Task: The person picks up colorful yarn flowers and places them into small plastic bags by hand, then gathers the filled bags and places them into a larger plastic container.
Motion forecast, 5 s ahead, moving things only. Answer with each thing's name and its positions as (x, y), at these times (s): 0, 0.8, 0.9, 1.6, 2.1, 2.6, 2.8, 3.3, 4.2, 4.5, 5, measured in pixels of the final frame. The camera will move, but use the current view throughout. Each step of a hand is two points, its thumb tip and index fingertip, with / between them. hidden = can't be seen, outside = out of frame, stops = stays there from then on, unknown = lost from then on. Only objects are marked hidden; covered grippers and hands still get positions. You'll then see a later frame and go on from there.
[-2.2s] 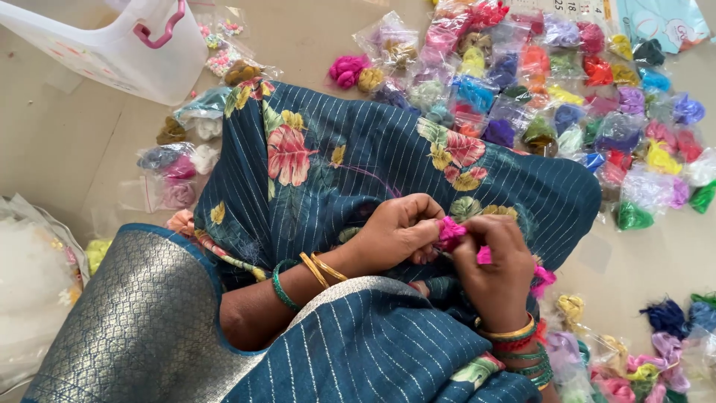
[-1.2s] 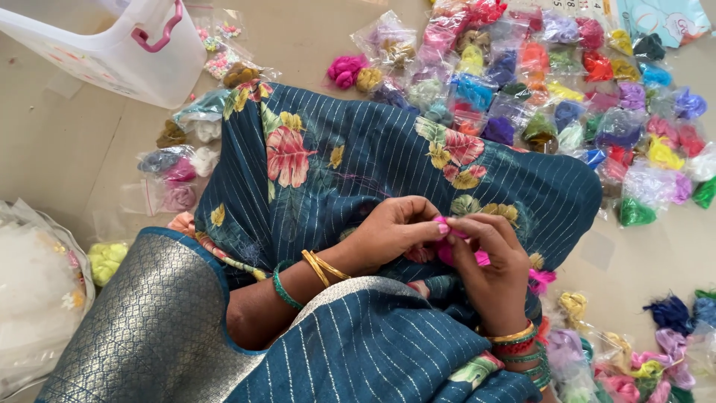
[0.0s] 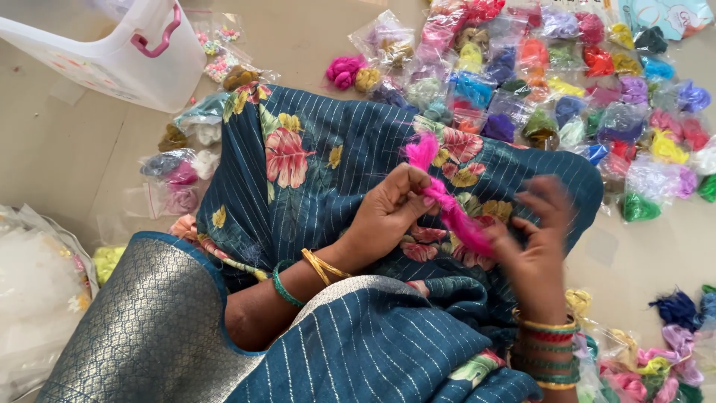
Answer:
long bright pink yarn skein: (450, 205) (483, 220) (494, 211) (481, 238) (501, 232) (454, 231) (484, 221) (481, 241) (488, 238) (471, 222) (491, 237)
left hand: (431, 200)/(430, 192) (470, 246)/(472, 213) (461, 235)/(458, 215) (457, 235)/(440, 215) (422, 208)/(409, 203) (439, 231)/(445, 221) (415, 208)/(417, 201) (436, 224)/(440, 215) (423, 211)/(423, 205) (423, 214)/(431, 211) (421, 207)/(420, 202)
right hand: (491, 227)/(522, 194) (500, 237)/(527, 173) (494, 248)/(527, 171) (478, 242)/(494, 184) (618, 275)/(618, 244) (463, 243)/(444, 194) (572, 255)/(543, 227) (502, 243)/(518, 194) (599, 232)/(601, 206) (485, 235)/(468, 203) (615, 265)/(621, 239)

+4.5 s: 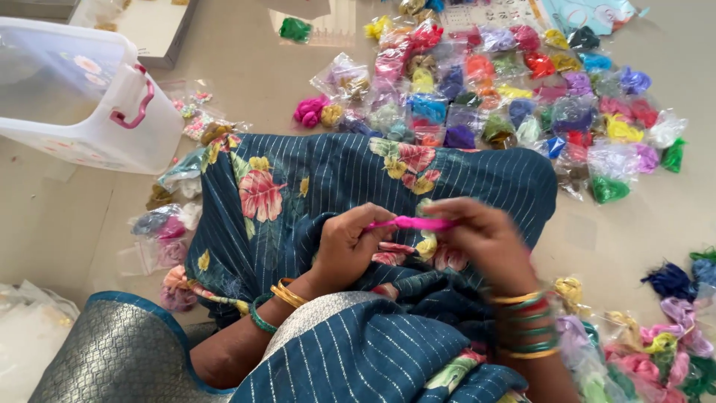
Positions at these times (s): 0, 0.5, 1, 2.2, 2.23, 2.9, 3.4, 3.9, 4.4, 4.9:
long bright pink yarn skein: (432, 224) (451, 235) (448, 206) (441, 235) (439, 235) (452, 220) (441, 238) (460, 224) (403, 228) (468, 236)
left hand: (386, 224)/(392, 220) (384, 218)/(382, 213) (360, 197)/(356, 206) (368, 211)/(361, 212) (369, 212)/(362, 213) (364, 216)/(360, 219) (401, 241)/(395, 235) (355, 201)/(351, 202) (392, 231)/(394, 222) (369, 215)/(364, 217)
right hand: (449, 235)/(429, 207) (581, 243)/(581, 218) (545, 215)/(529, 192) (562, 286)/(569, 263) (563, 281)/(569, 257) (553, 237)/(553, 209) (437, 245)/(433, 198) (590, 264)/(575, 248) (405, 227)/(389, 190) (593, 255)/(599, 244)

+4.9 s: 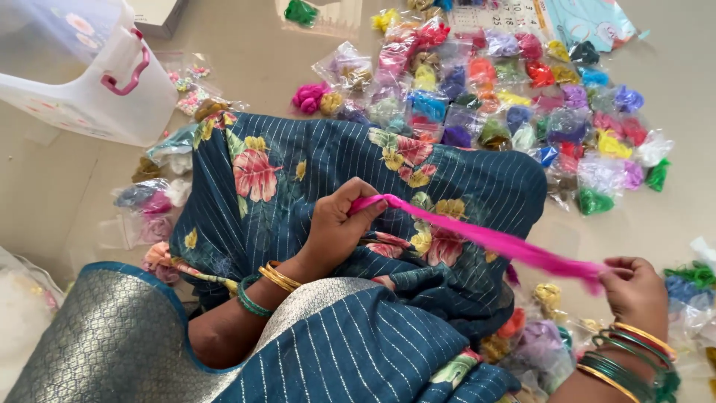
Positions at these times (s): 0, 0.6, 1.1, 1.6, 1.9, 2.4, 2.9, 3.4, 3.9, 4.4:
long bright pink yarn skein: (479, 235) (464, 208) (451, 228) (460, 209) (452, 231) (428, 222) (454, 235) (456, 219) (456, 237) (464, 224)
left hand: (384, 205)/(378, 206) (375, 195)/(368, 203) (386, 205)/(377, 209) (377, 197)/(370, 202) (378, 197)/(370, 202) (398, 220)/(391, 219) (385, 208)/(378, 210) (391, 211)/(387, 213) (390, 211)/(384, 211) (398, 215)/(394, 214)
right hand: (600, 266)/(608, 256) (549, 228)/(536, 197) (559, 233)/(566, 207) (551, 223)/(539, 205) (556, 299)/(565, 278) (438, 233)/(424, 205) (571, 286)/(592, 268) (493, 230)/(475, 211) (549, 271)/(557, 229) (516, 244)/(494, 225)

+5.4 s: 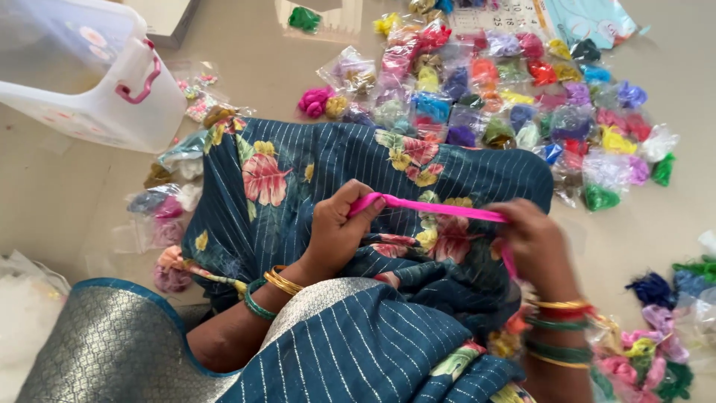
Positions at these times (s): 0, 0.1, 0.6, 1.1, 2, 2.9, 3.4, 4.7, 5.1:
long bright pink yarn skein: (450, 209) (460, 211) (466, 224) (477, 225) (460, 217) (458, 216) (457, 229) (454, 204) (453, 229)
left hand: (382, 203)/(377, 206) (376, 199)/(372, 203) (411, 233)/(413, 227) (386, 209)/(383, 207) (372, 197)/(370, 197) (375, 197)/(374, 197) (396, 213)/(392, 210) (381, 200)/(378, 200) (390, 206)/(385, 207)
right hand: (506, 222)/(489, 208) (560, 237)/(545, 218) (457, 234)/(464, 180) (570, 251)/(567, 232) (558, 253)/(538, 237) (548, 249)/(526, 231) (527, 212)/(521, 188) (528, 214)/(512, 192) (564, 267)/(579, 240)

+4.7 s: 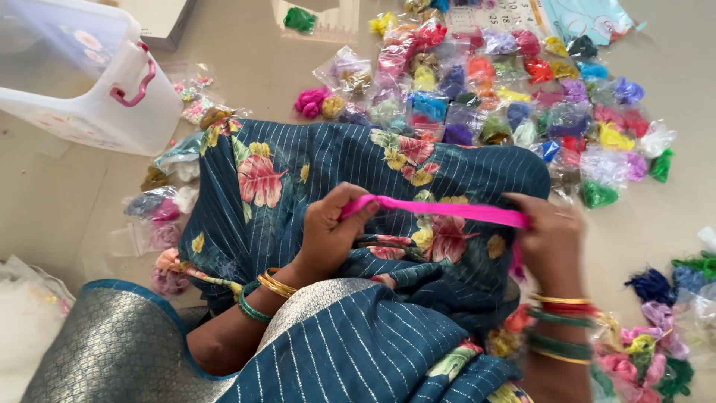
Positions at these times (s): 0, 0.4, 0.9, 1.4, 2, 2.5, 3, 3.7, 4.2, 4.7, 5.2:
long bright pink yarn skein: (450, 209) (448, 235) (453, 220) (452, 237) (459, 212) (462, 236) (457, 217) (448, 223) (456, 234) (421, 222) (443, 210)
left hand: (376, 206)/(372, 206) (384, 211)/(379, 212) (382, 214)/(381, 211) (389, 216)/(385, 215) (371, 202)/(370, 200) (393, 216)/(392, 212) (370, 202)/(368, 199) (399, 224)/(398, 219) (377, 203)/(377, 199) (398, 221)/(397, 216) (349, 177)/(352, 183)
right hand: (524, 218)/(508, 196) (562, 271)/(576, 244) (506, 233)/(487, 208) (555, 263)/(566, 225) (579, 238)/(559, 219) (526, 222)/(525, 195) (558, 243)/(556, 220) (453, 221)/(446, 199) (563, 269)/(561, 253) (436, 238)/(412, 200) (592, 264)/(600, 240)

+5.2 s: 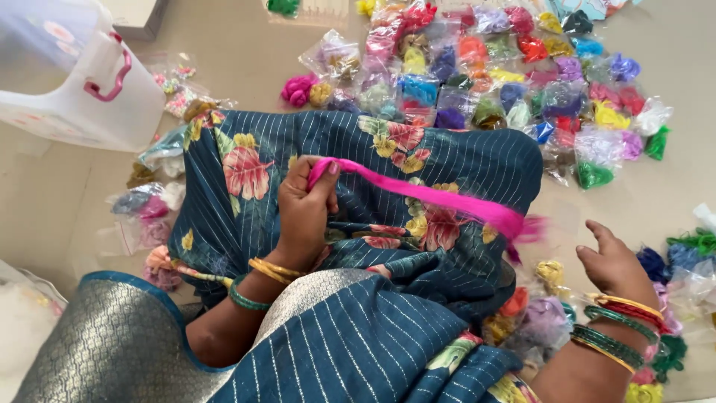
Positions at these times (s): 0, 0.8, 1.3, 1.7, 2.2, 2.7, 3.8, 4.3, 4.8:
long bright pink yarn skein: (431, 196) (406, 183) (395, 193) (359, 205) (350, 207) (389, 220) (392, 229) (391, 228) (382, 210)
left hand: (333, 165)/(338, 171) (301, 146)/(299, 146) (257, 148)/(259, 99) (485, 238)/(478, 238) (437, 181)/(448, 190) (423, 184)/(430, 190) (423, 193)/(436, 200) (425, 189)/(429, 178) (425, 191)/(420, 168)
right hand: (581, 245)/(589, 221) (545, 223)/(535, 230) (513, 224)/(517, 233) (517, 199)/(510, 196) (447, 225)/(444, 216) (437, 171)/(434, 156) (440, 204)/(435, 201) (443, 209)/(443, 194) (437, 207)/(428, 184)

